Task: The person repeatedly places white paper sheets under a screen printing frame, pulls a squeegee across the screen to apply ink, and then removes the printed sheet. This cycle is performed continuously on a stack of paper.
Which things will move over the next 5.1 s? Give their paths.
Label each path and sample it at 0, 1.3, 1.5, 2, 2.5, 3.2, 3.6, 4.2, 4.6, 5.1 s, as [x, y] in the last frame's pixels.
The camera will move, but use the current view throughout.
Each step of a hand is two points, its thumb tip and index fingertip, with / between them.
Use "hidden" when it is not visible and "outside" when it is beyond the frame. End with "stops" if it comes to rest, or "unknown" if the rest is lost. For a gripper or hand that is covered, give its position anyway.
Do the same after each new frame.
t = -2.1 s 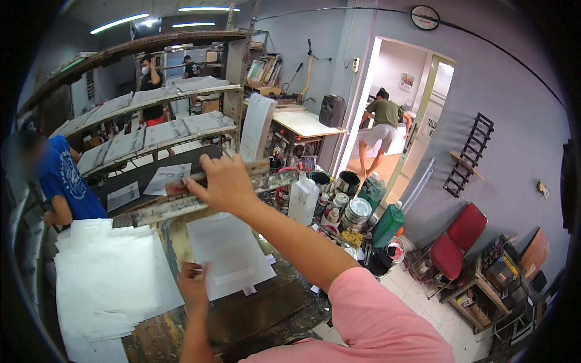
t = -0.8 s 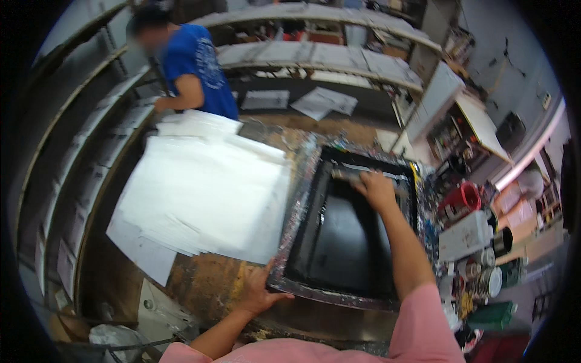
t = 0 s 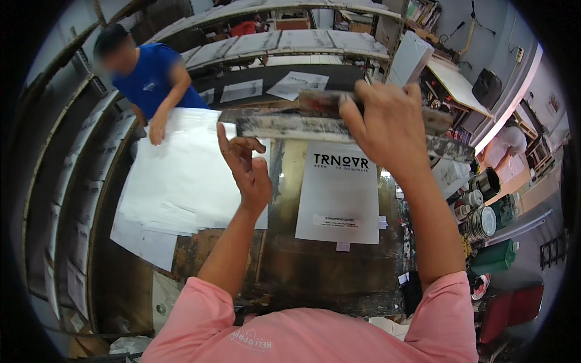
screen printing frame: [345, 132] [340, 123] [347, 107] [350, 113] [351, 111] [333, 184] [331, 184] [334, 185] [350, 130] [360, 109]
wooden squeegee: [374, 111] [368, 99] [369, 83] [368, 81] [367, 79] [340, 238] [339, 135] [340, 234] [367, 103] [367, 81]
white paper sheet: [339, 193] [175, 188] [165, 201] [165, 201] [165, 201] [165, 201] hidden hidden hidden hidden
white paper sheet: hidden [226, 187] [229, 184] [336, 187] [342, 192] hidden hidden hidden [343, 189] [337, 193]
left hand: [263, 152]/[230, 126] [161, 214]/[148, 212] [266, 248]/[257, 209] [365, 267]/[360, 223] [355, 248]/[345, 208] [287, 263]/[263, 226] [287, 266]/[260, 225] [284, 250]/[257, 217] [271, 147]/[243, 130] [294, 144]/[294, 144]
right hand: [341, 106]/[360, 105] [332, 90]/[362, 95] [335, 76]/[362, 78] [321, 62]/[367, 101] [324, 56]/[361, 75] [328, 246]/[329, 228] [325, 141]/[334, 137] [321, 237]/[334, 225] [335, 97]/[357, 97] [326, 69]/[348, 76]

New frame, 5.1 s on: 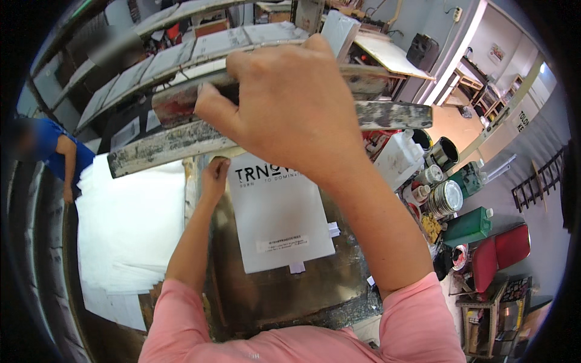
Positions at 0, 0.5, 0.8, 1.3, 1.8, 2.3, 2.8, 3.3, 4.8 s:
screen printing frame: [268, 132] [256, 152] [249, 157] [251, 142] [263, 155] [262, 207] [274, 204] [274, 200] [236, 148]
wooden squeegee: [272, 89] [272, 112] [267, 117] [280, 176] [289, 217] [295, 245] [279, 200] [276, 170] [258, 104]
white paper sheet: [280, 211] [169, 230] [117, 239] [117, 239] [117, 239] [117, 239] hidden hidden hidden
white paper sheet: hidden hidden hidden [262, 209] [283, 210] hidden hidden hidden [211, 228]
left hand: [225, 163]/[225, 163] [117, 244]/[119, 245] [140, 259]/[114, 248] [319, 280]/[302, 234] [336, 285]/[323, 239] [235, 276]/[199, 243] [248, 296]/[212, 262] [246, 294]/[207, 260] [148, 240]/[152, 241]
right hand: [208, 92]/[247, 88] [221, 112]/[262, 101] [230, 117]/[266, 98] [219, 121]/[260, 106] [196, 91]/[266, 128] [276, 257]/[286, 240] [267, 214]/[268, 196] [260, 180]/[268, 168] [246, 103]/[280, 90]

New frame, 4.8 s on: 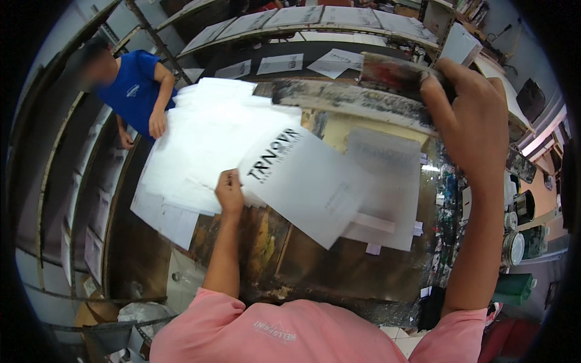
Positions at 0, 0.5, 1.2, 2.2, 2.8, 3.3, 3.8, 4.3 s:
screen printing frame: [399, 111] [401, 114] [433, 130] [378, 180] [379, 176] [385, 178] [410, 104] [403, 81]
wooden squeegee: [431, 83] [442, 90] hidden [373, 247] [395, 128] [388, 234] [437, 78] [439, 59]
white paper sheet: [304, 181] [209, 165] [209, 165] [209, 165] hidden hidden hidden hidden
white paper sheet: hidden [267, 155] [381, 190] hidden hidden hidden [385, 189] [377, 185]
left hand: [235, 169]/[237, 171] [288, 216]/[282, 172] [394, 276]/[403, 225] [316, 254]/[296, 210] [318, 257]/[294, 209] [320, 240]/[293, 199] [337, 136]/[332, 126] [347, 129]/[347, 118]
right hand: [429, 77]/[446, 80] [425, 82]/[438, 72] [419, 65]/[460, 123] [357, 253]/[365, 236] [378, 132]/[387, 127] [369, 236]/[384, 224] [417, 66]/[438, 78] [419, 44]/[440, 55]

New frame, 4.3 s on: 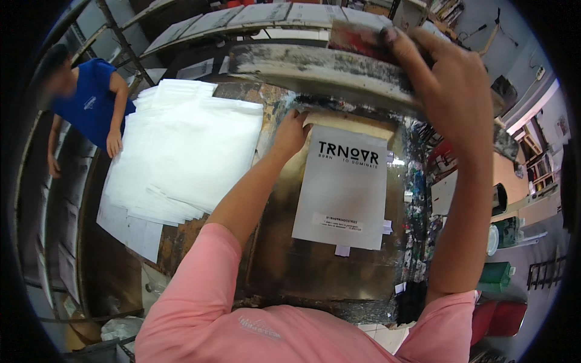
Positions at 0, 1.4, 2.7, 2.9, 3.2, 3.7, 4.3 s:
screen printing frame: [372, 82] [380, 103] [347, 176] [344, 181] [339, 182] [339, 180] [374, 153]
wooden squeegee: [413, 59] [424, 85] [365, 220] [346, 247] [348, 183] [354, 146] [409, 135]
white paper sheet: [343, 188] [121, 184] [121, 184] [121, 184] [121, 184] [121, 184] hidden
white paper sheet: hidden [228, 158] [333, 244] stops
left hand: [310, 129]/[310, 118] [259, 227]/[249, 183] [287, 236]/[256, 183] [286, 254]/[262, 211] [283, 262]/[259, 218] [286, 259]/[259, 212] [259, 160]/[236, 127]
right hand: [392, 43]/[414, 54] [392, 71]/[417, 76] [344, 227]/[357, 210] [329, 254]/[339, 243] [335, 191]/[340, 177] [338, 151]/[348, 143] [375, 133]/[397, 129]

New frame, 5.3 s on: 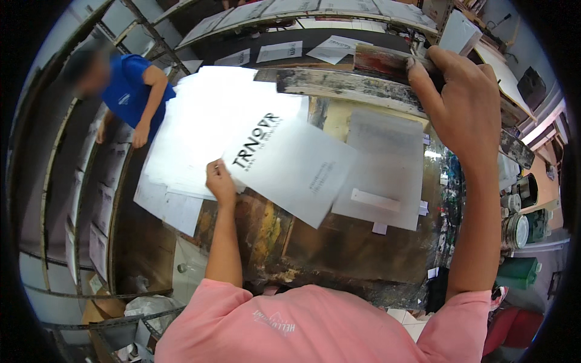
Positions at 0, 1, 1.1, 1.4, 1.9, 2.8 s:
screen printing frame: [399, 98] [434, 95] [432, 93] [413, 95] [406, 129] [373, 157]
wooden squeegee: [427, 74] [436, 73] [436, 73] [439, 72] [431, 124] [387, 119]
white paper sheet: [290, 165] [159, 163] [159, 163] [159, 163] [159, 163] hidden
white paper sheet: hidden [383, 168] [384, 169] [383, 168] [380, 197] hidden
left hand: [217, 160]/[219, 162] [396, 261]/[404, 211] [396, 261]/[405, 212] [397, 259]/[406, 215] [346, 179]/[322, 131] [321, 241]/[299, 192]
right hand: [413, 65]/[435, 67] [417, 51]/[445, 87] [416, 47]/[443, 84] [408, 50]/[435, 75] [401, 122]/[426, 90] [374, 122]/[384, 118]

